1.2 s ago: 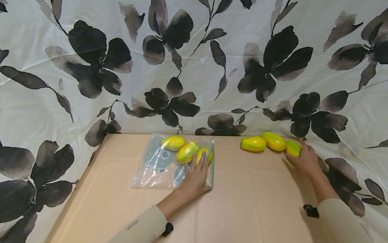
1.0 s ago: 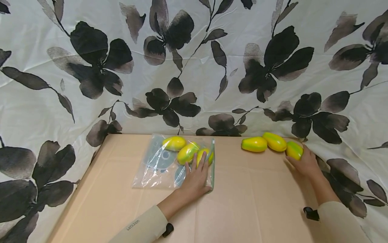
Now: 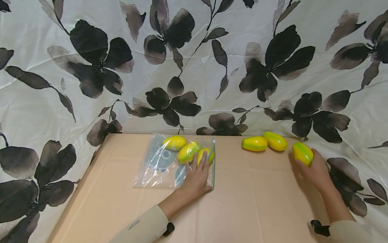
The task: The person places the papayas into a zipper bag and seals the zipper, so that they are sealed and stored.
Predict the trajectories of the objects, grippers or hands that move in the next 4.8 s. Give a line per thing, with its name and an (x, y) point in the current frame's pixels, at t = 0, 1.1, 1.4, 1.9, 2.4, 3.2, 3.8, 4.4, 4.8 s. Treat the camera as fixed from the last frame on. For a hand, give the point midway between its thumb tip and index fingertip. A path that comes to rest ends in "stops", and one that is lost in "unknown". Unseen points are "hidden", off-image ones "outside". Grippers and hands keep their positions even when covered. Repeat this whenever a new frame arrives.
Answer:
yellow-green papaya: (303, 153) (265, 150) (252, 155) (232, 166) (219, 170) (213, 168) (210, 168) (203, 166) (201, 167)
right hand: (306, 155) (268, 152) (255, 157) (236, 167) (223, 171) (215, 169) (217, 167) (214, 163) (216, 162)

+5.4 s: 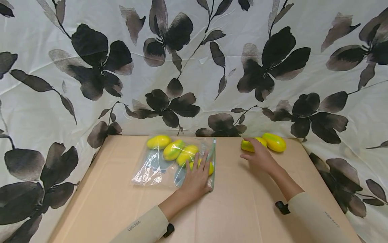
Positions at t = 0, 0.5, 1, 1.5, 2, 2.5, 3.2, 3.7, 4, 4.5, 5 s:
yellow-green papaya: (253, 144) (253, 144) (252, 143) (252, 144) (251, 151) (245, 158) (230, 161) (224, 161) (221, 163) (218, 167) (214, 168)
right hand: (242, 147) (252, 139) (251, 142) (253, 144) (252, 151) (247, 158) (231, 162) (227, 162) (223, 164) (217, 166) (213, 168)

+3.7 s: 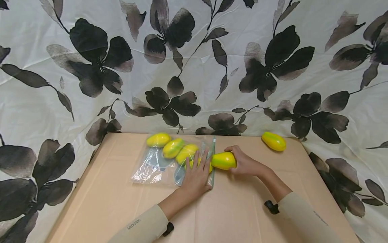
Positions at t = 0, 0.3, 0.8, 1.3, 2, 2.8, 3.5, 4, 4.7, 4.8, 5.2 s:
yellow-green papaya: (224, 161) (222, 162) (218, 166) (214, 168) (212, 169) (211, 168) (207, 162) (204, 158) (198, 150) stops
right hand: (227, 161) (223, 163) (217, 165) (213, 168) (216, 168) (216, 169) (212, 165) (211, 164) (208, 160) (207, 159) (211, 159)

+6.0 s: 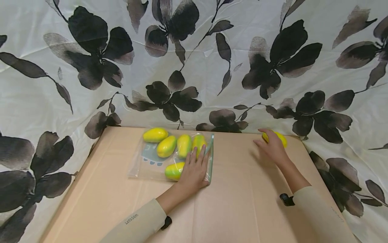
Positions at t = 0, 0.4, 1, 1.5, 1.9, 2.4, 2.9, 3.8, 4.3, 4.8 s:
yellow-green papaya: (275, 138) (273, 137) (272, 138) (273, 138) (268, 141) (252, 148) (231, 152) (217, 157) (216, 161) (214, 164)
right hand: (257, 136) (270, 133) (276, 138) (276, 138) (271, 141) (255, 147) (232, 152) (217, 157) (215, 161) (216, 164)

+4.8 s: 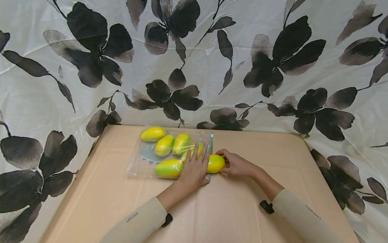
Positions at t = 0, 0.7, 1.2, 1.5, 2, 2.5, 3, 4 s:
right hand: (216, 163) (214, 160) (214, 160) (213, 156) (213, 155) (212, 150) (216, 149) (211, 157)

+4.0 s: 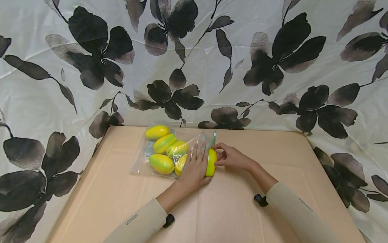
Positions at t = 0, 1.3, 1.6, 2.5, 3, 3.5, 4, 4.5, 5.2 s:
yellow-green papaya: (210, 162) (206, 150) (202, 150) (199, 146) stops
right hand: (212, 157) (212, 153) (212, 154) (216, 145) (216, 136) (214, 137) (214, 137) (213, 137) (211, 135)

